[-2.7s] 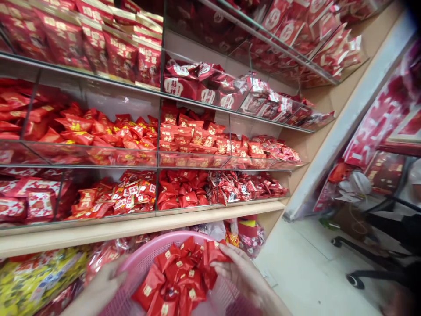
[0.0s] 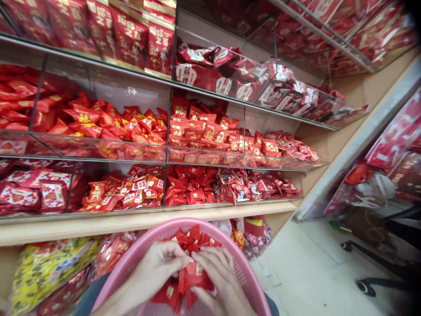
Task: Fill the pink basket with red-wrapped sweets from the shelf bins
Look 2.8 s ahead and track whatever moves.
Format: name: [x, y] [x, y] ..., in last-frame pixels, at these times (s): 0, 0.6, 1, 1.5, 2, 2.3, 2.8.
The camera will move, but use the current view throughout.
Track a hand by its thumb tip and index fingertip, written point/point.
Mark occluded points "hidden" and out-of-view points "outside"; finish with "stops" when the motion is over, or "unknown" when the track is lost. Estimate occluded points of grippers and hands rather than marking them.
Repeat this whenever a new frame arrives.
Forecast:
pink plastic basket: [184, 281] outside [165, 298] outside outside [190, 294] [176, 274]
red-wrapped sweet: [195, 274] [188, 237] [182, 237] [188, 231] stops
left hand: [191, 254]/[187, 263] [136, 263]/[147, 248] [132, 262]/[140, 244] [121, 289]/[145, 246] [130, 287]/[151, 242] [137, 276]/[149, 248] [132, 267]/[150, 242]
right hand: [194, 288]/[191, 252] [185, 247]/[182, 227] [178, 246]/[176, 227] [268, 279]/[261, 256] [273, 278]/[264, 259] [245, 243]/[241, 228] [199, 201]/[193, 191]

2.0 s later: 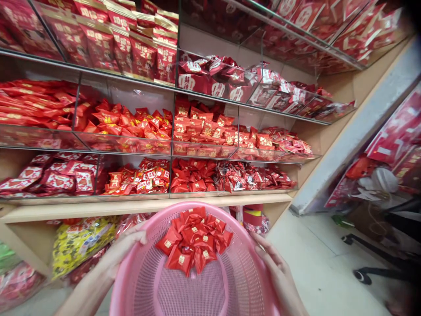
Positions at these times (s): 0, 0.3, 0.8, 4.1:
pink plastic basket: [194, 270] [191, 248] [181, 234] [185, 243]
left hand: [147, 247]/[160, 220] [151, 243]/[159, 225] [147, 237]/[159, 220] [150, 234]/[153, 218]
right hand: [257, 245]/[253, 234] [236, 220]/[234, 209] [200, 191]/[195, 183] [218, 210]/[221, 207]

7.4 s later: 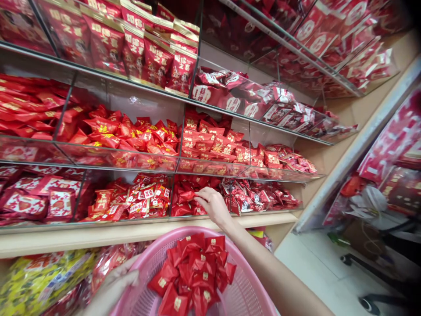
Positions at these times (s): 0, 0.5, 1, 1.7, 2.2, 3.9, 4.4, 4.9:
pink plastic basket: [192, 285] [191, 298] [198, 305] [198, 305] [197, 311] outside stops
red-wrapped sweet: hidden [203, 230] [196, 243] [200, 238] [213, 230] [210, 285] [194, 279] hidden
left hand: [138, 277]/[150, 265] [142, 268]/[147, 246] [195, 230]/[191, 236] [197, 223]/[194, 228] [179, 222]/[181, 225] [161, 294]/[168, 298] outside outside
right hand: [195, 198]/[192, 198] [211, 232]/[215, 244] [205, 239]/[209, 248] [210, 231]/[207, 229] [211, 240]/[209, 219] [211, 300]/[202, 272] [196, 297]/[190, 269] [158, 301]/[160, 279]

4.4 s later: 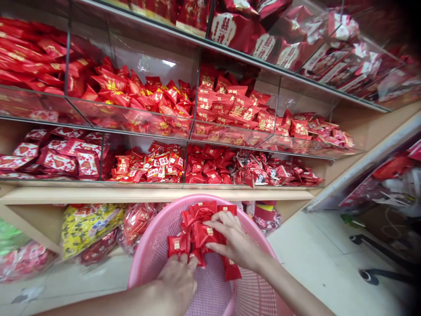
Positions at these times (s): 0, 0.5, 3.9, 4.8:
left hand: [182, 297]/[188, 289] [165, 264]/[175, 258] [157, 246]/[167, 235] [166, 226]/[169, 223]
right hand: [208, 246]/[203, 226] [176, 246]/[176, 230] [189, 205]/[196, 203] [211, 179]/[214, 172]

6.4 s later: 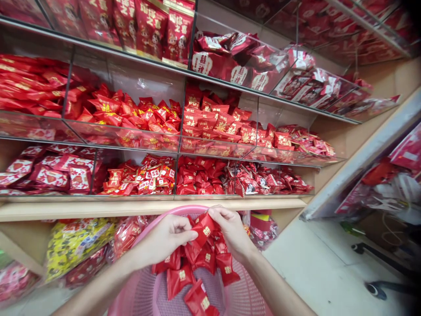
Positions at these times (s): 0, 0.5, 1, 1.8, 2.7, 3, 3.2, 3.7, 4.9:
pink plastic basket: [194, 274] [194, 274] [194, 274] [194, 274] [191, 286] [191, 290] [190, 288] stops
red-wrapped sweet: [205, 229] [224, 224] [227, 233] [214, 220] [212, 231] [214, 229] [215, 228] [218, 225] hidden
red-wrapped sweet: [200, 300] hidden hidden [184, 226] [172, 235] stops
left hand: [199, 232]/[190, 244] [209, 308]/[211, 305] outside/[218, 315] [176, 235]/[183, 222] [164, 225]/[166, 212] stops
right hand: [211, 211]/[208, 217] [233, 211]/[230, 217] [237, 219]/[233, 222] [223, 206]/[222, 212] [215, 215]/[212, 214] [201, 242]/[197, 237] [201, 237]/[200, 236] [227, 220]/[232, 228] [192, 257]/[199, 240]

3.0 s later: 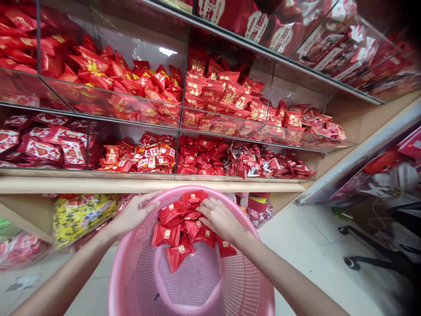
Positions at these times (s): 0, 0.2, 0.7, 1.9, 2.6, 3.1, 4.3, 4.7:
pink plastic basket: [191, 259] [189, 257] [189, 253] [189, 255] [189, 255] [188, 251] [191, 238] [190, 237]
right hand: [200, 219]/[196, 213] [200, 214]/[199, 213] [228, 198]/[232, 206] [191, 231]/[198, 217] [189, 248]/[188, 245] [182, 254]/[182, 251] [198, 162]/[202, 171] [190, 162]/[195, 169]

